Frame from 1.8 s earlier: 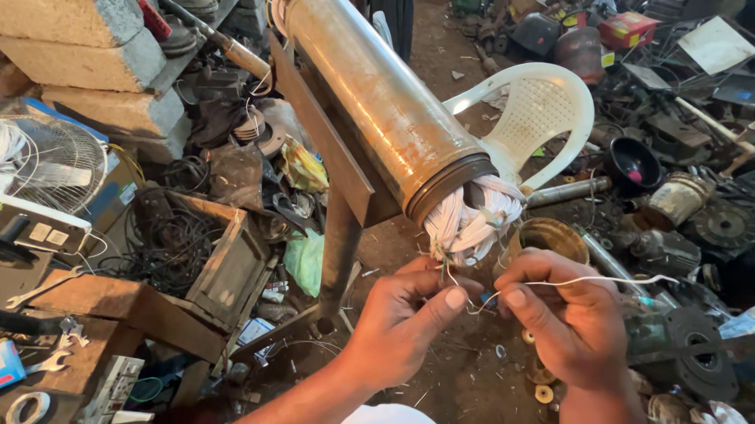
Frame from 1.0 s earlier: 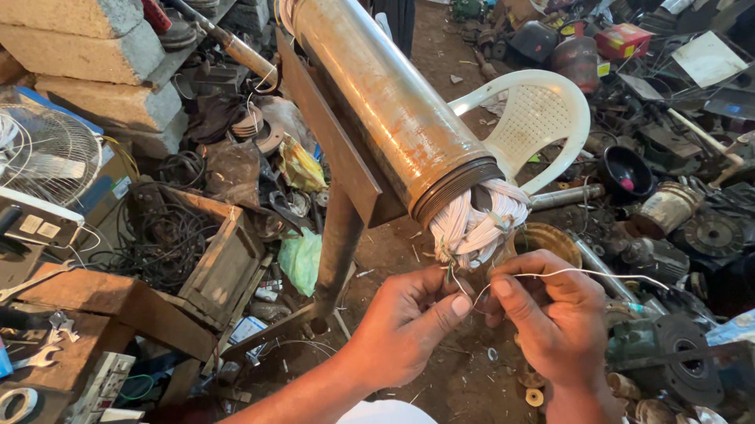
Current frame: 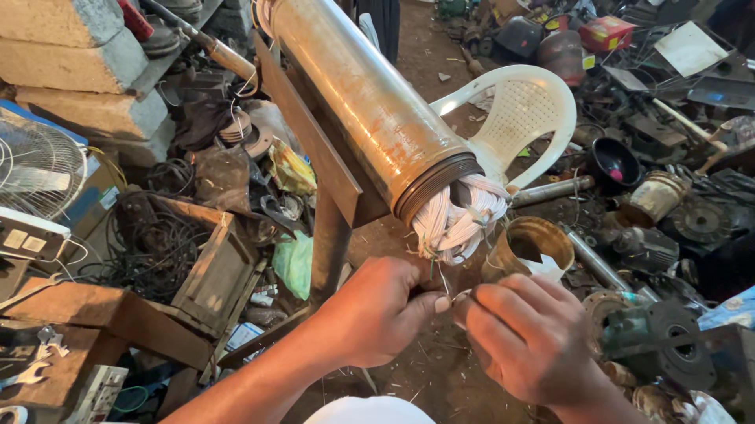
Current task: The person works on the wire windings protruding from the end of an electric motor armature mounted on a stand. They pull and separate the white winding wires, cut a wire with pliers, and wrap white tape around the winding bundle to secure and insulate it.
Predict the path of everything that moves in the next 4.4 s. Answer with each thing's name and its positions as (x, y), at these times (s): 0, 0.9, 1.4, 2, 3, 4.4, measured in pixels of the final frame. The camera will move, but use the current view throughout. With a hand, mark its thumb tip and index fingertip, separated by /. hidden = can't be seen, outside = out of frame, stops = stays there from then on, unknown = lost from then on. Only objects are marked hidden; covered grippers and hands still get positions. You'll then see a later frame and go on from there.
length of thin white wire: (462, 294) (438, 395) (510, 293) (468, 357) (487, 333) (526, 311)
left hand: (439, 312)/(427, 311) (415, 327)/(412, 311) (434, 324)/(428, 312) (423, 319)/(427, 298) (447, 331)/(450, 309) (438, 342)/(439, 321)
right hand: (463, 322)/(472, 313) (450, 336)/(474, 320) (449, 325)/(448, 320) (456, 314)/(440, 321) (471, 362)/(487, 349) (461, 342)/(444, 359)

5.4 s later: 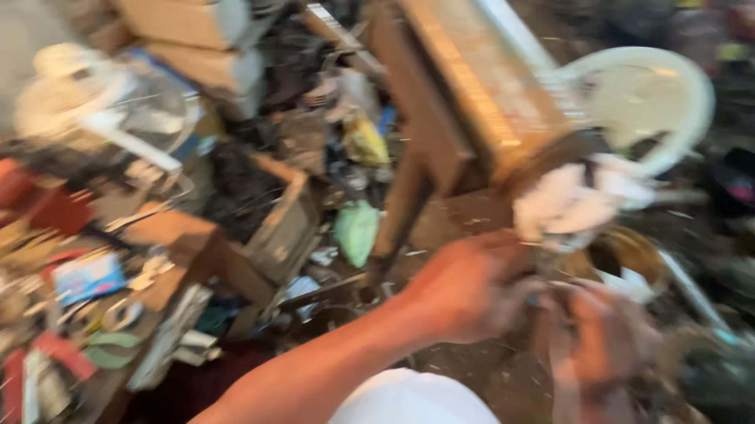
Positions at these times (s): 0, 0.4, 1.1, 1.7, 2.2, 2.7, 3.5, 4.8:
red-handled pliers: (30, 351) (30, 351) hidden hidden (296, 290) (454, 382) (551, 387) (535, 364)
length of thin white wire: (562, 353) (568, 348) (579, 339) (579, 339) (579, 339) (579, 339) (593, 336) (558, 347)
left hand: (523, 292)/(526, 276) (513, 289)/(503, 253) (106, 329)/(103, 327) (125, 322)/(116, 319) (331, 304)/(326, 285) (404, 378)/(413, 362) (513, 296)/(512, 293) (508, 285)/(503, 275)
right hand: (554, 287)/(582, 283) (560, 268)/(553, 269) (501, 354)/(490, 352) (439, 332)/(432, 335) (354, 352)/(364, 298) (453, 394)/(435, 364) outside/(529, 393) outside/(517, 375)

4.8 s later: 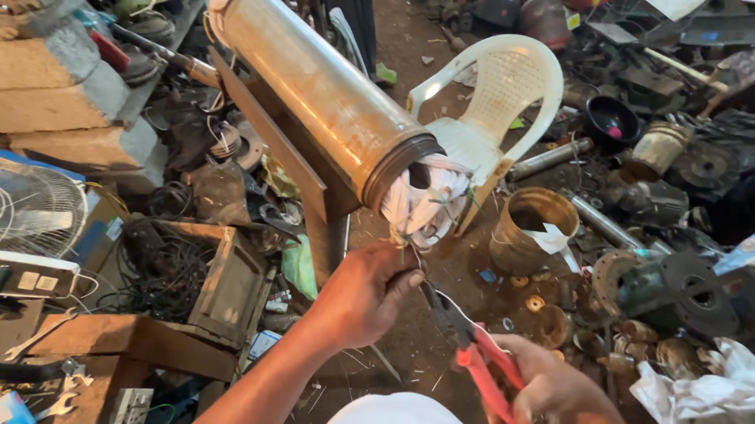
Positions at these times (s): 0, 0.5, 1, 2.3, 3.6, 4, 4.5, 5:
red-handled pliers: (466, 342) (468, 339) (468, 342) (523, 352) (456, 293) (454, 291) (460, 291) (446, 289)
length of thin white wire: (470, 320) (437, 351) (504, 318) (475, 347) (402, 304) (403, 303) (404, 307) (347, 342)
left hand: (418, 280)/(412, 272) (419, 278)/(411, 272) (422, 280)/(416, 272) (427, 281)/(412, 264) (403, 317)/(408, 305) (404, 317)/(407, 301) (407, 316)/(410, 301) (345, 352)/(344, 339)
right hand: (498, 413)/(465, 355) (502, 396)/(463, 347) (496, 396)/(469, 350) (550, 354)/(512, 352) (511, 312)/(463, 295) (510, 312)/(460, 294) (512, 310)/(469, 296) (464, 300)/(448, 290)

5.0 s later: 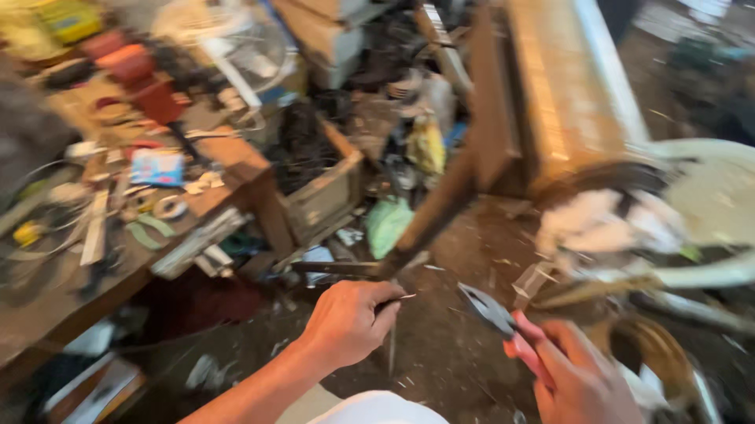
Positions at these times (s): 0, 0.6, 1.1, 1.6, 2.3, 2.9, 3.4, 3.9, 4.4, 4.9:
red-handled pliers: (516, 332) (442, 345) outside outside outside outside outside outside outside outside
left hand: (393, 305)/(398, 295) (75, 188)/(67, 185) (404, 274)/(427, 254) (497, 309)/(500, 307) (507, 314)/(519, 311) (514, 313)/(526, 303) (519, 313)/(523, 303) (539, 317)/(544, 300) (525, 316)/(517, 305) (475, 307)/(482, 283)
right hand: (525, 354)/(517, 334) (432, 351)/(422, 321) outside outside outside outside outside outside outside outside

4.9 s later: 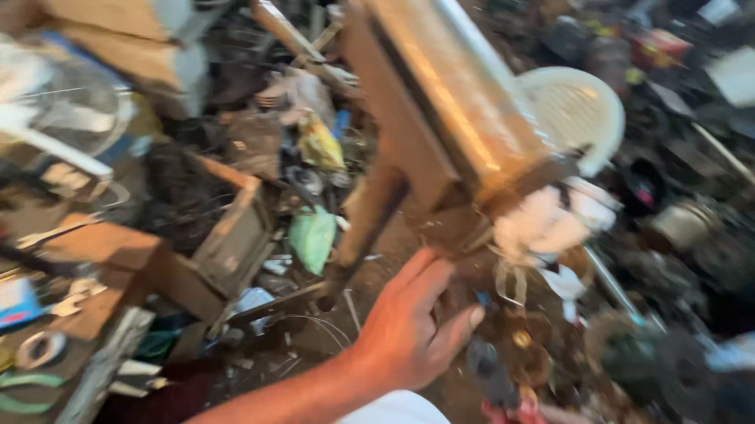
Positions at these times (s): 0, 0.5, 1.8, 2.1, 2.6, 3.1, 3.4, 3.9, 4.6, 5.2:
red-handled pliers: (501, 398) (270, 307) outside stops
yellow tape roll: hidden outside outside outside (267, 337) (388, 355) (402, 372) (412, 363) (419, 340) (426, 346)
left hand: (471, 317)/(463, 288) (273, 294)/(276, 298) (3, 352)/outside outside (242, 348)/(255, 336) (373, 367)/(377, 346) (379, 361)/(380, 359) (395, 354)/(397, 360) (415, 368)/(424, 371) (382, 356)/(382, 363)
right hand: (501, 418)/(484, 396) (349, 366)/(332, 328) (462, 362)/(467, 337) (461, 365)/(466, 341) (371, 380)/(367, 329) (394, 378)/(401, 352) (410, 397)/(415, 371) (443, 402)/(455, 356) (432, 374)/(437, 361) (509, 356)/(502, 351)

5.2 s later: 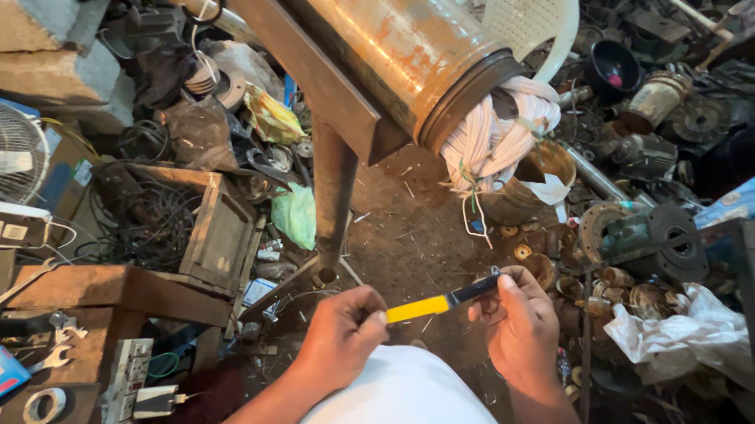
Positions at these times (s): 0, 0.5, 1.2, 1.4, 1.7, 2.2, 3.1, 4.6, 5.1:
yellow tape roll: (421, 296) (429, 298) (448, 303) (450, 312) (418, 312) hidden hidden outside outside
strip of black tape: (475, 289) (467, 297) (449, 305) (443, 307) (435, 311) hidden hidden hidden (544, 198)
left hand: (381, 317)/(383, 323) (403, 290)/(405, 271) (449, 322)/(440, 299) (444, 332)/(441, 312) (429, 300)/(416, 292) (311, 282)/(308, 288) (204, 258)/(189, 258) (503, 246)/(500, 215) (539, 214)/(514, 187)
right hand: (507, 280)/(500, 277) (496, 292)/(487, 293) (525, 314)/(514, 291) (475, 338)/(466, 303) (427, 324)/(426, 316) (376, 305)/(386, 318) (484, 295)/(485, 291) (570, 263)/(575, 252) (577, 249)/(580, 238)

